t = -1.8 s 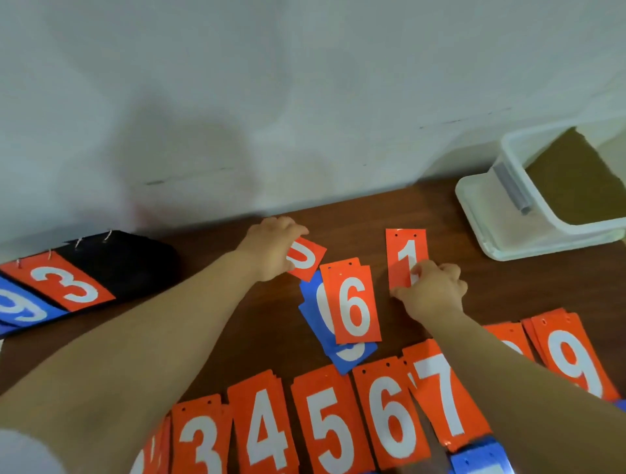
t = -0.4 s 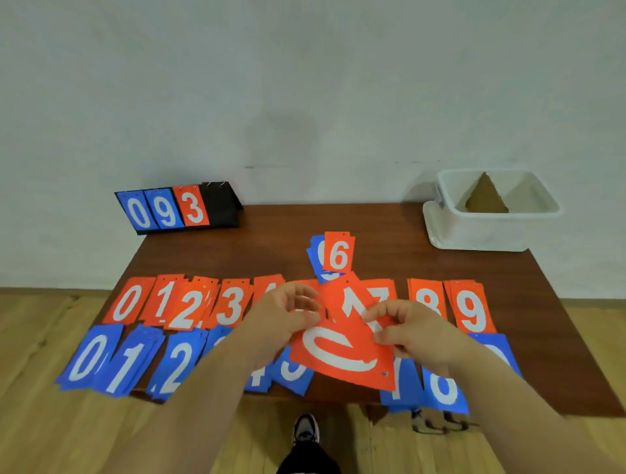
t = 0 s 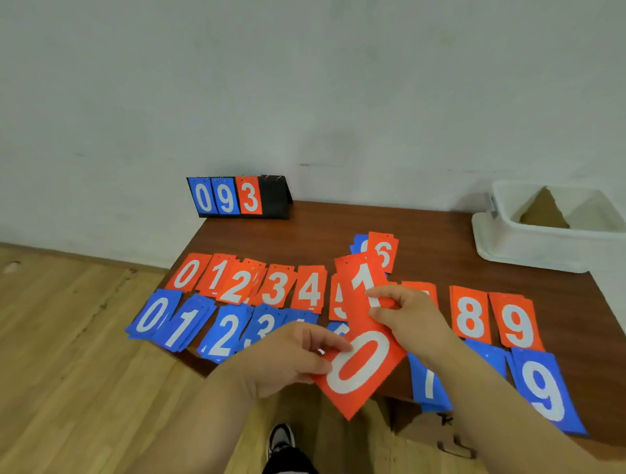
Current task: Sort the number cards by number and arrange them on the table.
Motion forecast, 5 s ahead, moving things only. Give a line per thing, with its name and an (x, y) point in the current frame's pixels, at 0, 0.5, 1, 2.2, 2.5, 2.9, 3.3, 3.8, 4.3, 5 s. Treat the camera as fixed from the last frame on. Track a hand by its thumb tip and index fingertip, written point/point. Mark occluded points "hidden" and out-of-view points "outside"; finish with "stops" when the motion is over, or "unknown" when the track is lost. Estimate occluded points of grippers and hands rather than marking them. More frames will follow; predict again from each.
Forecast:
red 0 card: (359, 365) (191, 282) (185, 270) stops
red 1 card: (364, 286) (253, 271) (213, 270) stops
red 6 card: (383, 255) (383, 255) (383, 255) (383, 255) (380, 250) (410, 254) (417, 255) (429, 250) (429, 233) (376, 330)
blue 6 card: (364, 269) (364, 269) (364, 269) (364, 269) (364, 269) (389, 272) (393, 267) (360, 238) (316, 223) (273, 296)
blue 6 card: (361, 244) (361, 244) (361, 244) (361, 244) (361, 244) (361, 244) (393, 245) (374, 236) stops
left hand: (328, 366)/(350, 349) (177, 296)/(182, 275) (171, 274)/(179, 264) (294, 249)/(296, 241) (335, 253)/(330, 243) (378, 255)/(361, 235) (384, 243)/(371, 230) (356, 222)/(351, 216) (306, 204)/(298, 192) (260, 269)/(262, 254)
right hand: (371, 306)/(364, 291) (257, 280)/(252, 267) (211, 274)/(219, 265) (359, 265)/(372, 263) (372, 258)/(393, 250) (407, 255)/(423, 250) (412, 256)/(429, 251) (432, 251)/(438, 246) (431, 242)/(436, 231) (381, 341)/(385, 318)

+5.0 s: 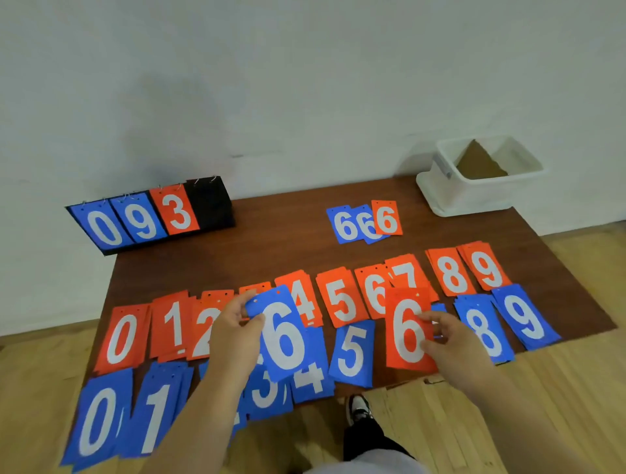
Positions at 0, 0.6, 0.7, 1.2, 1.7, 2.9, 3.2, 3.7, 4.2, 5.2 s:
red 6 card: (410, 329) (398, 359) (396, 359) (396, 359) (392, 307) (387, 287) (387, 287) (387, 287) (387, 287) hidden
red 6 card: (386, 218) (386, 218) (386, 218) (386, 218) (386, 218) (386, 218) (386, 218) (394, 219) (395, 260) (385, 291)
blue 6 card: (280, 333) (330, 342) (336, 340) (338, 357) (348, 374) (386, 393) (386, 393) (386, 393) (386, 393) hidden
blue 6 card: (343, 224) (343, 224) (343, 224) (343, 224) (343, 224) (343, 224) (344, 226) (338, 228) (381, 341) (382, 373)
left hand: (260, 310)/(255, 290) (321, 317)/(319, 293) (329, 313)/(326, 291) (337, 325)/(331, 305) (346, 340)/(340, 321) (374, 304)/(358, 289) (355, 232)/(332, 222) (345, 225)/(339, 213) (386, 329)/(389, 311) (370, 302)/(357, 282)
right hand: (422, 340)/(418, 315) (401, 359)/(402, 342) (400, 358)/(401, 341) (396, 357)/(396, 321) (399, 287)/(391, 277) (403, 283)/(402, 275) (379, 229)/(392, 223) (398, 221)/(400, 214) (408, 260)/(403, 252) (402, 273)/(401, 258)

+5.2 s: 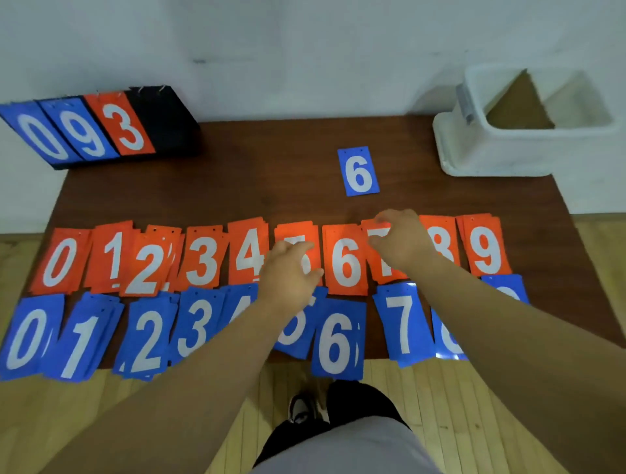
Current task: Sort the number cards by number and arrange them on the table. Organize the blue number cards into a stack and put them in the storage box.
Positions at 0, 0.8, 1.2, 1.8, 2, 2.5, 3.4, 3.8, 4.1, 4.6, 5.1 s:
blue 6 card: (358, 172) (358, 172) (360, 172) (354, 142) (357, 171) (349, 321) (346, 340) stops
left hand: (319, 266)/(311, 241) (346, 189)/(344, 173) (347, 189)/(345, 176) (338, 157)/(337, 129) (338, 190)/(339, 151) (331, 326)/(338, 296) (334, 340)/(330, 315) (267, 328)/(248, 301) (137, 369)/(116, 341) outside outside
right hand: (369, 238)/(375, 219) (369, 185)/(370, 168) (373, 177)/(372, 166) (378, 146)/(373, 131) (389, 167)/(383, 152) (376, 314)/(369, 294) (367, 333)/(364, 321) (330, 313)/(332, 282) (212, 333)/(223, 291) (59, 375)/(84, 327) (36, 331)/(52, 298)

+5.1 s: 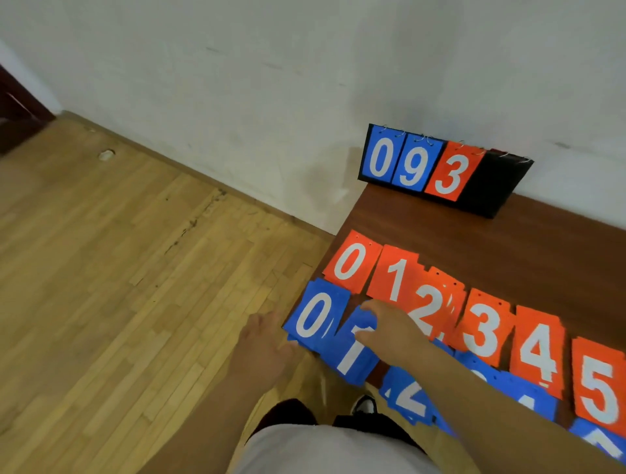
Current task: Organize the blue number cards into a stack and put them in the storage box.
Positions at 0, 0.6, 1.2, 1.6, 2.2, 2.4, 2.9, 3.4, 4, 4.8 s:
stack of blue 0 cards: (316, 315) (314, 313) (289, 304) (328, 303) (448, 386) (454, 395) (435, 385) (392, 338) (467, 396) (531, 452)
stack of blue 1 cards: (352, 349) (352, 349) (352, 349) (352, 349) (352, 349) (366, 344) (353, 354) (357, 320) hidden hidden
stack of blue 2 cards: (411, 395) (411, 395) (411, 395) (411, 395) (411, 395) (411, 395) (411, 395) (411, 395) (411, 395) (413, 374)
left hand: (294, 340)/(282, 310) (300, 318)/(307, 290) (274, 307)/(286, 289) (307, 300)/(328, 281) (364, 348)/(352, 313) (369, 352)/(355, 317) (344, 351)/(353, 336) (348, 320)/(367, 297) (422, 362)/(420, 344) (419, 395)/(412, 355)
right hand: (356, 330)/(362, 303) (325, 320)/(335, 296) (296, 303)/(309, 287) (334, 312)/(334, 299) (462, 401)/(458, 383) (466, 409)/(464, 390) (445, 393)/(445, 378) (401, 353)/(398, 333) (480, 417)/(475, 390) (549, 465)/(543, 445)

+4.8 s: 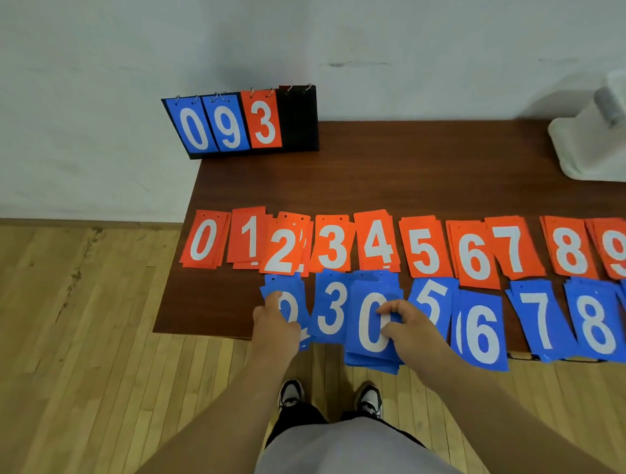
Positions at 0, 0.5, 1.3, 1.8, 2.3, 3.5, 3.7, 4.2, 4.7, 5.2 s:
stack of blue 0 cards: (375, 322) (330, 300) (270, 288) (410, 294) (434, 309) (372, 272) (366, 287) (497, 297) (525, 327) (489, 313)
stack of blue 2 cards: (287, 310) (254, 323) hidden hidden hidden hidden hidden hidden hidden hidden
stack of blue 3 cards: (332, 308) (332, 308) (332, 308) (332, 308) (335, 309) (317, 282) hidden hidden hidden hidden
stack of blue 4 cards: (377, 278) (377, 278) (377, 278) (377, 278) (377, 278) hidden hidden (379, 304) (367, 308) (361, 315)
left hand: (295, 324)/(280, 295) (244, 323)/(252, 299) (256, 269)/(265, 266) (326, 307)/(303, 286) (344, 316)/(315, 287) (321, 262)/(330, 228) (354, 267)/(368, 238) (390, 300)/(367, 277) (388, 317)/(362, 290) (359, 314)/(357, 297)
right hand: (386, 324)/(378, 312) (337, 309)/(330, 291) (284, 296)/(275, 278) (423, 298)/(413, 284) (446, 310)/(436, 298) (381, 284)/(371, 264) (376, 294)/(370, 273) (513, 305)/(501, 289) (538, 326)/(529, 314) (498, 315)/(492, 300)

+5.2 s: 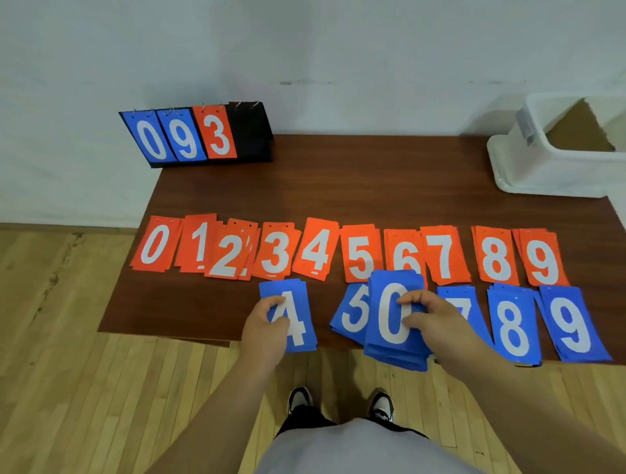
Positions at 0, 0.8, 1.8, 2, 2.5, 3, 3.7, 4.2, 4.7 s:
stack of blue 0 cards: (395, 314) (320, 274) (450, 331) (472, 332) (465, 318) (437, 314) (403, 303) (488, 317) (532, 347)
stack of blue 4 cards: (290, 316) (252, 281) hidden hidden hidden hidden hidden hidden hidden
stack of blue 5 cards: (354, 312) hidden (359, 309) (361, 308) (350, 312) (318, 318) (356, 300) hidden hidden
left hand: (282, 314)/(282, 298) (265, 260)/(278, 242) (359, 317)/(342, 292) (369, 320)/(351, 291) (363, 328)/(341, 300) (328, 331)/(311, 300) (353, 298)/(369, 269) (439, 306)/(437, 292) (407, 342)/(374, 316)
right hand: (403, 316)/(397, 301) (327, 285)/(321, 263) (464, 342)/(455, 321) (488, 342)/(478, 321) (479, 322)/(467, 307) (447, 317)/(440, 300) (410, 316)/(404, 296) (500, 328)/(491, 308) (546, 351)/(535, 337)

